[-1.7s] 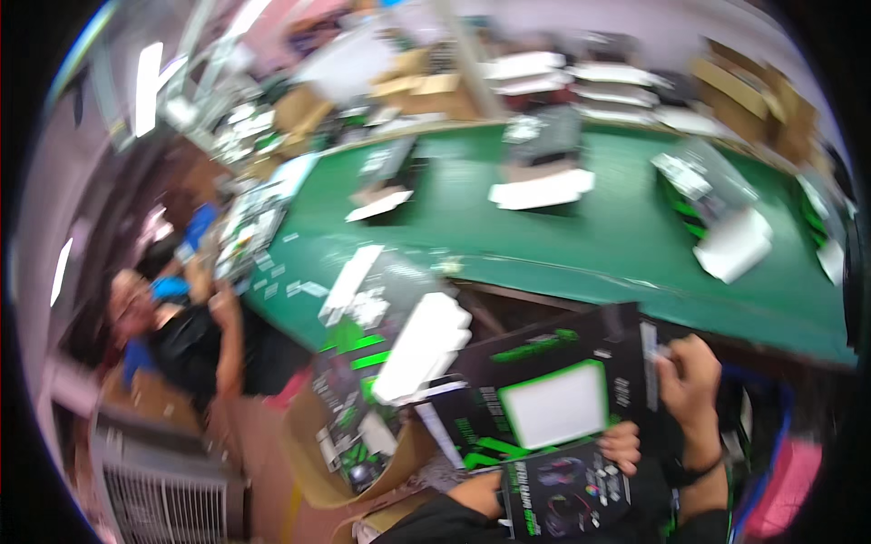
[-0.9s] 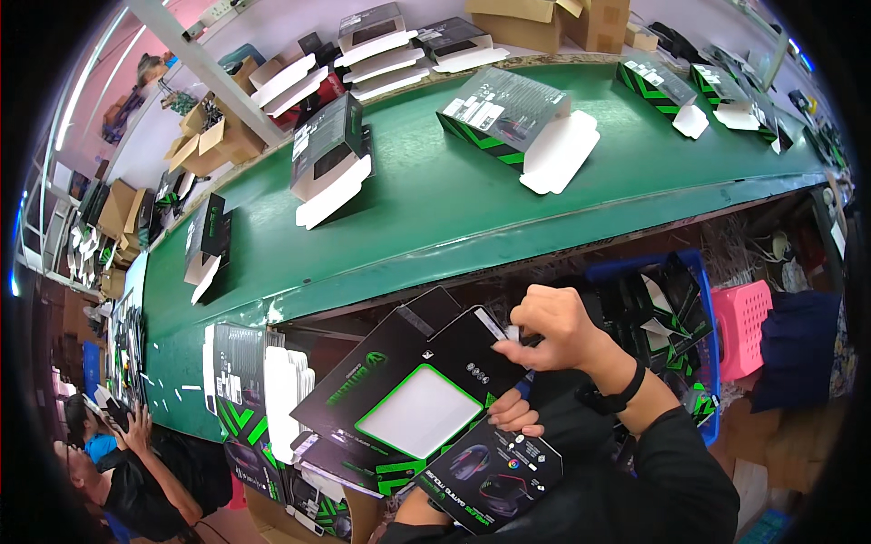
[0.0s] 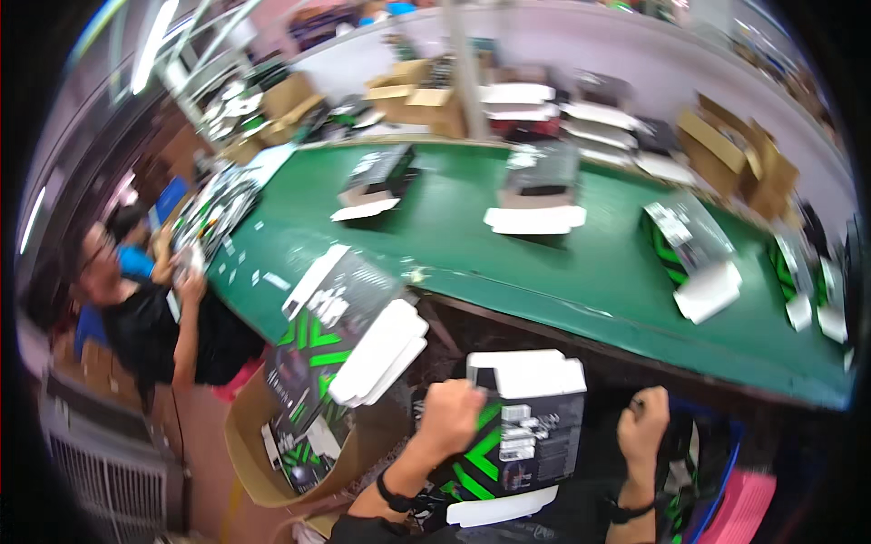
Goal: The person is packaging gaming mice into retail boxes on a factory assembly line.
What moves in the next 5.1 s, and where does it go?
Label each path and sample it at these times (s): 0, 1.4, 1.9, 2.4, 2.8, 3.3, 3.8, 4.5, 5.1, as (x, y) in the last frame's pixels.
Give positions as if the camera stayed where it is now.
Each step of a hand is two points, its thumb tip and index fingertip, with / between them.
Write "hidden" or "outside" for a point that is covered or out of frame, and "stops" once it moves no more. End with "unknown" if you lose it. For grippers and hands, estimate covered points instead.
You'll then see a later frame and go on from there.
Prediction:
black and green gaming mouse box: (517, 438) (538, 440) (540, 414) (538, 421) (541, 416) (564, 434) (533, 436) (544, 446) (540, 454)
left hand: (481, 392)/(470, 405) (498, 429)/(507, 409) (492, 416)/(499, 400) (496, 420)/(500, 403) (482, 420)/(482, 404) (521, 391)/(511, 386) (511, 427)/(502, 384) (530, 401)/(531, 390) (525, 413)/(532, 394)
right hand: (631, 407)/(636, 402) (565, 424)/(602, 389) (567, 436)/(558, 424) (600, 434)/(626, 402) (549, 445)/(571, 408) (823, 405)/(834, 390) (568, 416)/(589, 383) (587, 406)/(593, 397) (579, 405)/(579, 403)

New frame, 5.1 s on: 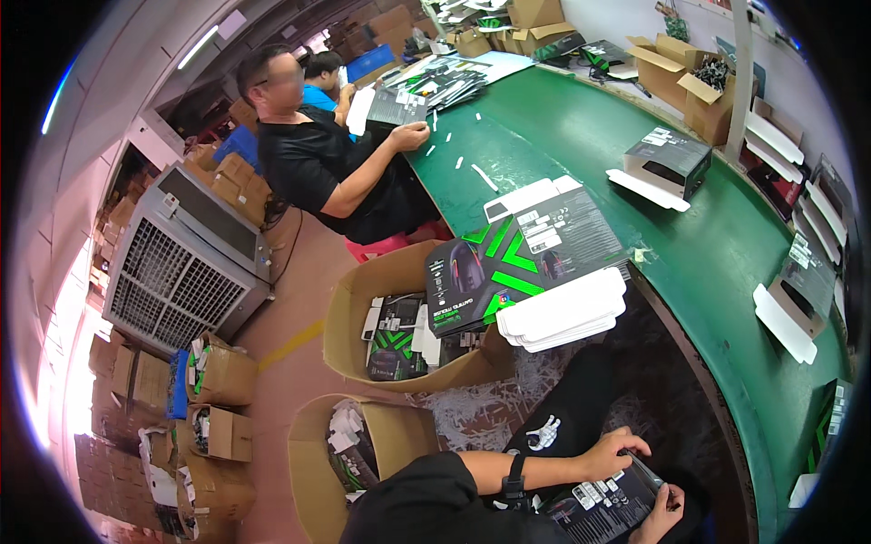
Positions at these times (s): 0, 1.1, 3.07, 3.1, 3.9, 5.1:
black and green gaming mouse box: (602, 503) (598, 502) (599, 501) (599, 499) outside hidden
black and green gaming mouse box: (528, 261) (528, 261) (528, 261) (528, 261) (528, 261) (567, 219)
left hand: (626, 460)/(645, 448) (617, 459)/(620, 455) (610, 461)/(606, 448) (608, 456)/(603, 442) (639, 466)/(641, 458) (517, 197)/(486, 168)
right hand: (663, 486)/(663, 484) (659, 489)/(652, 482) (640, 499)/(646, 493) (639, 497)/(648, 489) unknown

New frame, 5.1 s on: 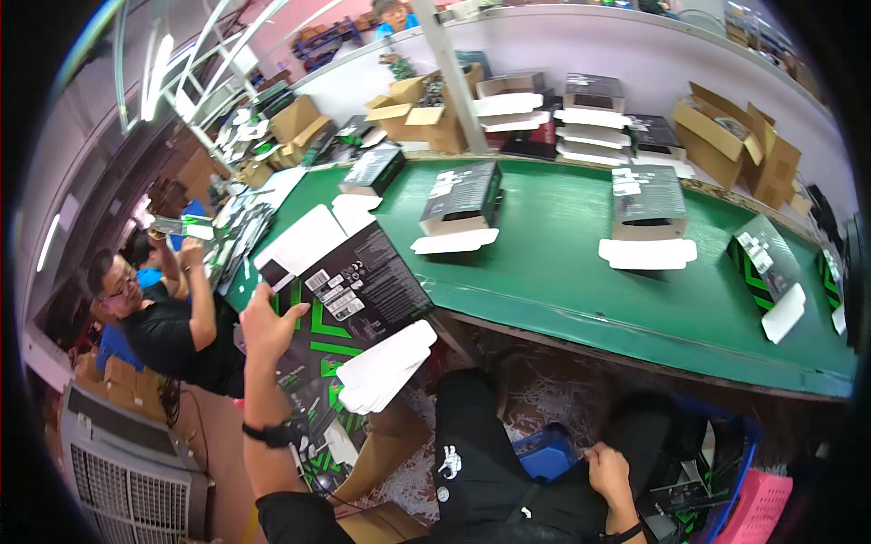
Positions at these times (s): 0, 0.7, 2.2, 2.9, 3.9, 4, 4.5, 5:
black and green gaming mouse box: (347, 302) (580, 486) (454, 416) (502, 424) (491, 423) (490, 423) (486, 425) (512, 449)
left hand: (305, 308)/(273, 299) (578, 464)/(603, 448) (499, 396)/(495, 404) (553, 437)/(538, 451) (544, 427)/(536, 443) (543, 427)/(534, 443) (537, 442)/(529, 447) (529, 423)/(519, 426)
right hand: (588, 453)/(592, 456) (609, 436)/(615, 430) (619, 424)/(627, 423) (571, 372)/(589, 368) (585, 386)/(593, 385) (583, 386)/(593, 384) (561, 403)/(576, 396) (562, 409)/(573, 411)

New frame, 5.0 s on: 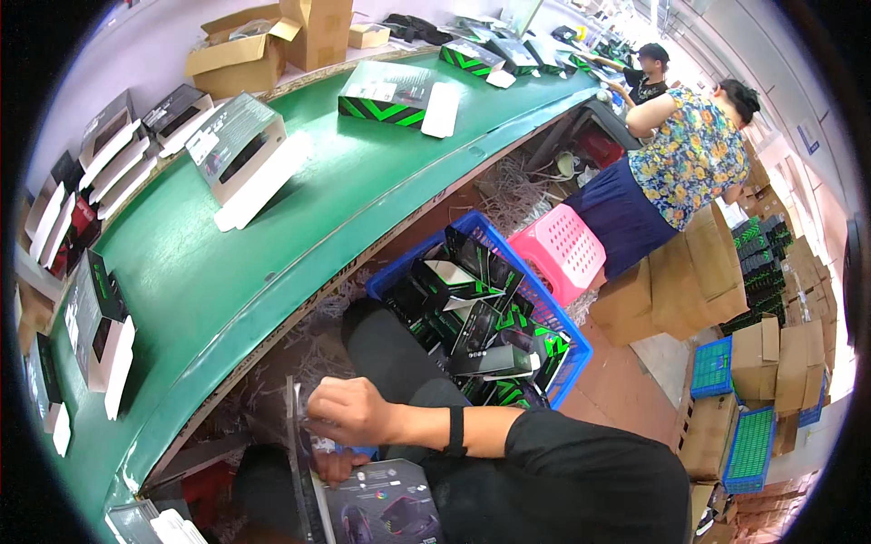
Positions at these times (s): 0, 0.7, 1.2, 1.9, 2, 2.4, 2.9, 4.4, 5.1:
black and green gaming mouse box: (340, 490) (345, 481) (369, 470) (335, 432) (331, 426) (329, 467) (351, 464) (370, 464) (369, 469)
left hand: (318, 456)/(318, 467) (254, 501)/(255, 482) (273, 494)/(274, 481) (351, 481)/(282, 465) (352, 482)/(315, 462) (293, 496)/(291, 487) (295, 497)/(298, 478) (287, 465)/(282, 462) (289, 482)/(295, 475)
right hand: (314, 426)/(321, 418) (353, 399)/(349, 385) (320, 399)/(319, 372) (305, 478)/(320, 450) (302, 491)/(312, 467) (337, 432)/(328, 423) (339, 440)/(334, 424) (303, 422)/(304, 414) (312, 418)/(312, 428)

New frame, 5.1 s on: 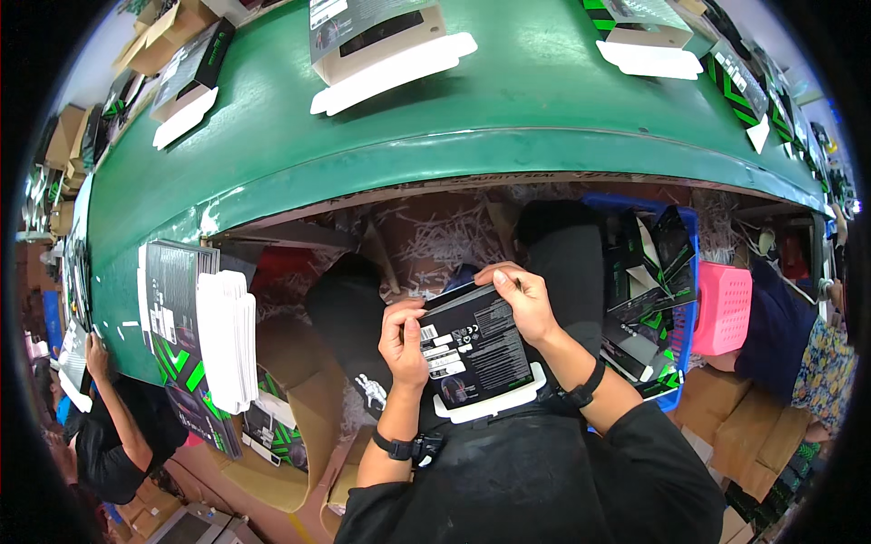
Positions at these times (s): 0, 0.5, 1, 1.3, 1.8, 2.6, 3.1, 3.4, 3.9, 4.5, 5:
black and green gaming mouse box: (472, 350) (474, 351) (506, 345) (647, 290) (651, 270) (656, 239) stops
black and green gaming mouse box: (193, 340) (193, 340) (193, 340) (193, 340) (187, 312) (190, 260) (480, 381) (478, 395) (487, 404) (331, 350) (346, 375)
left hand: (411, 316)/(421, 313) (421, 312)/(422, 312) (429, 332)/(411, 311) (406, 322)/(400, 318) (181, 326)/(156, 320) (179, 302)/(136, 279) (459, 343)/(463, 304) (477, 350)/(480, 320) (503, 338)/(494, 313) (403, 311)/(402, 325) (445, 321)/(432, 344)
right hand: (492, 276)/(480, 283) (485, 291)/(482, 289) (575, 356)/(589, 292) (675, 299)/(710, 273) (472, 322)/(498, 304) (464, 281)/(473, 286) (472, 323)/(482, 310) (468, 319)/(484, 308) (497, 338)/(504, 326) (444, 257)/(454, 258) (421, 222)/(436, 217)

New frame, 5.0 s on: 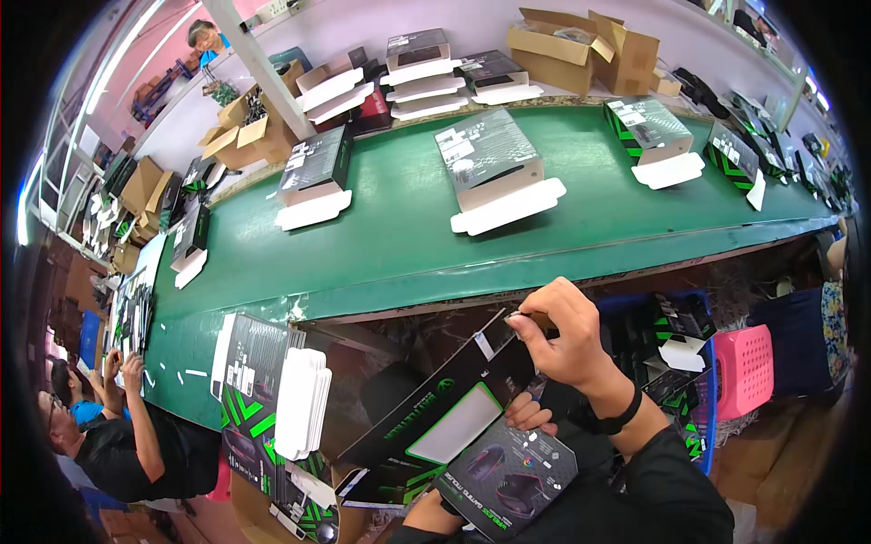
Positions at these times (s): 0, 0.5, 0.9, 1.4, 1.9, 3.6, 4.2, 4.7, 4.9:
black and green gaming mouse box: (452, 422) (453, 425) (449, 427) (439, 431) (434, 427) (494, 407) (520, 404) (525, 401) (520, 386)
left hand: (516, 400)/(504, 418) (518, 402)/(509, 420) (502, 392)/(495, 414) (498, 406)/(489, 415) (499, 406)/(487, 416) (413, 387)/(425, 371) (446, 396)/(449, 377) (485, 407)/(450, 374) (510, 432)/(492, 396)
right hand: (515, 317)/(527, 313) (495, 346)/(515, 336) (503, 375)/(518, 369) (514, 331)/(525, 326) (508, 337)/(519, 330) (556, 344)/(560, 324) (539, 361)/(541, 338) (511, 378)/(542, 369) (492, 405)/(518, 394)

